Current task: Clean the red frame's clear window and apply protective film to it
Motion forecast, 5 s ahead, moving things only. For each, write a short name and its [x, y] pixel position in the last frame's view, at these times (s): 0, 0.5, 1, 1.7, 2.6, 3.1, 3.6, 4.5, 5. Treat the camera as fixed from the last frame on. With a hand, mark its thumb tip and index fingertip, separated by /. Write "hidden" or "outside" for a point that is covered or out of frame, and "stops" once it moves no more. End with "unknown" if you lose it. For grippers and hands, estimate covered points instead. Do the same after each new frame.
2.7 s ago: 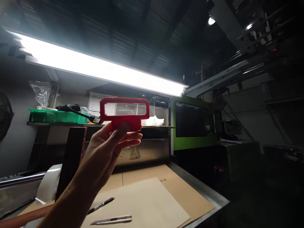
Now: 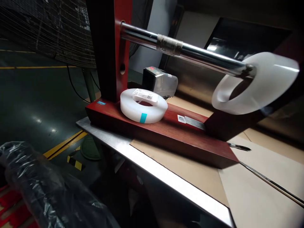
red plastic frame with clear window: hidden hidden [252, 169] [267, 128] outside outside [300, 136] hidden hidden
narrow roll of clear protective film: [257, 84] [257, 84] [257, 84] [256, 77] [292, 69] [293, 67] [288, 69] stops
right hand: [132, 87]/[124, 98] [199, 163]/[191, 167] outside/[284, 125] outside/[290, 117] outside outside unknown

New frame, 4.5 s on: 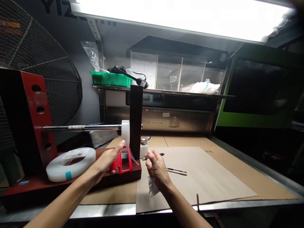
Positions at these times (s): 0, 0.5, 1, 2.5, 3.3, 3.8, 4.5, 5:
slim utility knife: [175, 171] [175, 171] [175, 171] [175, 171] [175, 171] [175, 171] [175, 171] [162, 168]
white wiping cloth: [153, 184] [156, 182] hidden [152, 190] [150, 197] [150, 197] hidden hidden

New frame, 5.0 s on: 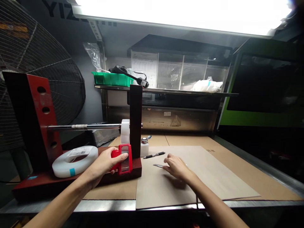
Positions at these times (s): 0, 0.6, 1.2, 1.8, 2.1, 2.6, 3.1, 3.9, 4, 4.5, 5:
red plastic frame with clear window: [123, 159] [123, 159] [121, 161] [120, 163] [120, 164] [120, 165] [115, 175] [128, 169] [124, 166] [115, 163] [114, 159]
slim utility knife: [162, 167] [152, 147] [138, 141] [134, 146] [133, 146] [131, 147] [159, 171] [165, 173] [166, 174] [175, 177] [175, 177]
white wiping cloth: hidden hidden [165, 137] [161, 137] [158, 136] [156, 137] [184, 164] [170, 189] [167, 188] [157, 185] [144, 179]
left hand: [131, 152]/[126, 152] [129, 147]/[121, 156] [125, 146]/[123, 154] [126, 148]/[121, 156] [125, 149]/[120, 157] [125, 150]/[122, 157] [124, 156]/[119, 166] [124, 161]/[124, 164] [118, 155]/[118, 156] [110, 156]/[109, 154] [107, 151]/[109, 150]
right hand: [164, 166]/[163, 167] [154, 152]/[156, 155] [139, 145]/[144, 145] [141, 145]/[142, 148] [140, 146]/[142, 149] [140, 147]/[141, 150] [163, 173]/[168, 170] [136, 168]/[136, 173] [134, 169]/[135, 173] [124, 161]/[126, 164] [125, 146]/[130, 150]

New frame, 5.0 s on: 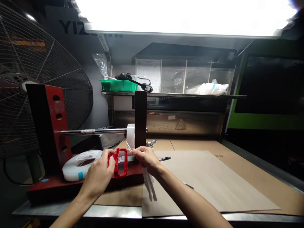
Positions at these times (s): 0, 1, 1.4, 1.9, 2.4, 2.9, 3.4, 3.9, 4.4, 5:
red plastic frame with clear window: [120, 163] [128, 163] [128, 163] [128, 162] [128, 162] [126, 162] [126, 162] [126, 163] [124, 163] [123, 165]
slim utility knife: [188, 186] [188, 186] [188, 186] [188, 186] [188, 186] [188, 186] [188, 186] [171, 177] [158, 155] [145, 150]
white wiping cloth: [149, 184] [157, 212] [158, 214] [162, 204] [166, 204] [167, 197] [164, 167] [204, 197] hidden hidden
left hand: [113, 155]/[115, 154] [131, 155]/[122, 155] [132, 155]/[122, 154] [131, 155]/[121, 154] [125, 152]/[122, 155] [120, 152]/[119, 155] [121, 151]/[120, 154] [127, 150]/[123, 156] [128, 150]/[121, 156] [125, 152]/[119, 159]
right hand: [131, 150]/[135, 154] [131, 176]/[137, 180] [132, 176]/[138, 180] [139, 170]/[137, 169] [135, 181]/[128, 180] [137, 175]/[128, 163] [138, 172]/[128, 150] [177, 180]/[179, 180] [161, 161]/[162, 161] [145, 152]/[150, 152]

